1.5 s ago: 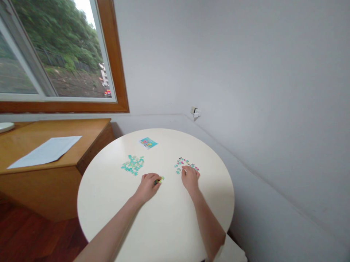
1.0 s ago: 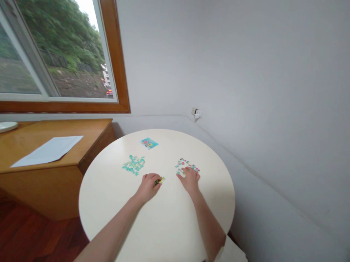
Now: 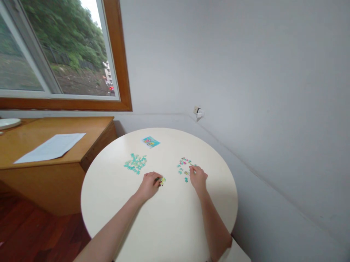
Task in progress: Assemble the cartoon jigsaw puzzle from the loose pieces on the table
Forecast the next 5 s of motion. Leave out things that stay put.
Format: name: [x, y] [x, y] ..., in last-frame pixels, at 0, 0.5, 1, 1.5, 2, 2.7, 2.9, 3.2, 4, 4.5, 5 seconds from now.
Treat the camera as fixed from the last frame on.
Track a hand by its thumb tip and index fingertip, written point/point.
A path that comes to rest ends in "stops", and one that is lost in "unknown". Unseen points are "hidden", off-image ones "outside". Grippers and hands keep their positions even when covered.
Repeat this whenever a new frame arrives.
left hand: [158, 181]/[163, 180] [153, 182]/[161, 179] [168, 187]/[167, 177] stops
right hand: [192, 168]/[189, 167] [187, 169]/[183, 169] [188, 170]/[184, 168] [195, 169]/[198, 163] [201, 170]/[204, 164] [205, 172]/[205, 165] [202, 171]/[203, 166] [198, 171]/[200, 169] [191, 171]/[190, 166] [183, 175]/[181, 170] [193, 174]/[190, 165]

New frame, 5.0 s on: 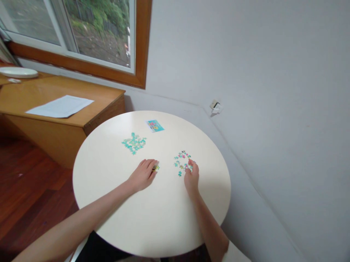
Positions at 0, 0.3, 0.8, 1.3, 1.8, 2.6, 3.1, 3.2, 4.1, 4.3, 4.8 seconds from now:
left hand: [156, 171]/[159, 163] [158, 170]/[160, 161] [156, 168]/[157, 161] [157, 168]/[157, 161] [157, 169]/[159, 162] [158, 170]/[160, 162] [156, 173]/[160, 163] [156, 172]/[160, 163] [165, 165]/[171, 157] stops
right hand: [189, 169]/[188, 159] [190, 171]/[189, 161] [189, 170]/[188, 162] [189, 170]/[189, 161] [190, 169]/[190, 161] [189, 167]/[189, 161] [186, 167]/[185, 163] [186, 167]/[185, 164] [185, 156]/[179, 152] [187, 156]/[181, 153] [192, 156]/[187, 152]

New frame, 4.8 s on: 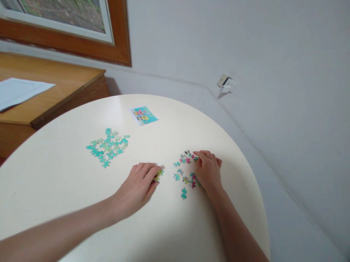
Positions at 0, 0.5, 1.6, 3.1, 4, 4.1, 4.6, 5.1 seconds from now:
left hand: [157, 181]/[165, 169] [156, 180]/[163, 170] [156, 195]/[169, 186] stops
right hand: [200, 159]/[192, 153] [187, 158]/[182, 154] [210, 161]/[205, 164] [195, 164]/[193, 162] [186, 178]/[186, 166] [186, 178]/[186, 166] [208, 158]/[207, 159] [198, 161]/[199, 156]

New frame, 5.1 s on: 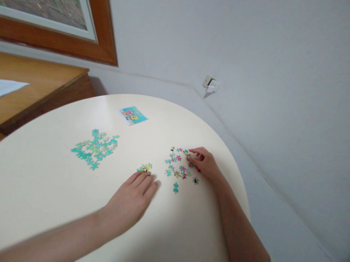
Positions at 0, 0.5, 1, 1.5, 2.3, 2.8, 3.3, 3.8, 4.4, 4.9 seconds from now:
left hand: [149, 191]/[159, 183] [149, 192]/[159, 183] [149, 192]/[159, 183] [149, 192]/[159, 183] [149, 192]/[159, 183] [149, 192]/[159, 183] [149, 192]/[159, 182] [149, 193]/[159, 183] [152, 190]/[159, 185] [168, 206]/[176, 193]
right hand: [188, 156]/[188, 152] [190, 153]/[189, 154] [189, 156]/[188, 152] [192, 156]/[190, 150] [193, 155]/[189, 149] [193, 153]/[188, 151] [187, 156]/[191, 159] [188, 154]/[188, 157] [195, 149]/[196, 151] [197, 150]/[199, 152]

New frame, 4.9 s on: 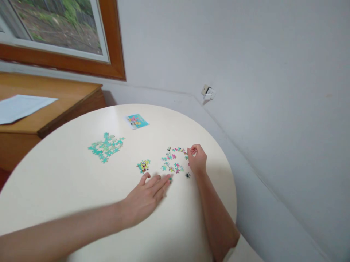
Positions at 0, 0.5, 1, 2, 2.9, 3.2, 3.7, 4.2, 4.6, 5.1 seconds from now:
teal jigsaw piece: [170, 180] [168, 184] [165, 188] [150, 171] [119, 150] hidden hidden hidden hidden hidden
left hand: [161, 192]/[169, 183] [163, 193]/[165, 198] [161, 188]/[163, 190] [145, 174]/[149, 175] [120, 152]/[117, 151] [118, 157]/[123, 156] [127, 167]/[128, 153] [157, 184]/[155, 166] [157, 184]/[159, 169] [150, 173]/[153, 164]

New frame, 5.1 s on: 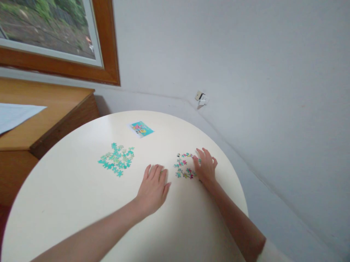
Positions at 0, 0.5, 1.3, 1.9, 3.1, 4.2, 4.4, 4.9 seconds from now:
bunch of multicolored jigsaw pieces: [186, 166] [183, 158] [181, 155] [185, 154] stops
left hand: [168, 182]/[168, 172] [168, 183]/[165, 169] [162, 175]/[166, 170] [164, 173]/[168, 167] [160, 183]/[167, 176] [167, 195]/[174, 186] stops
right hand: [197, 157]/[196, 151] [177, 162]/[182, 151] [190, 151]/[184, 149] [187, 154]/[183, 156] [190, 154]/[187, 152] [197, 152]/[194, 147] stops

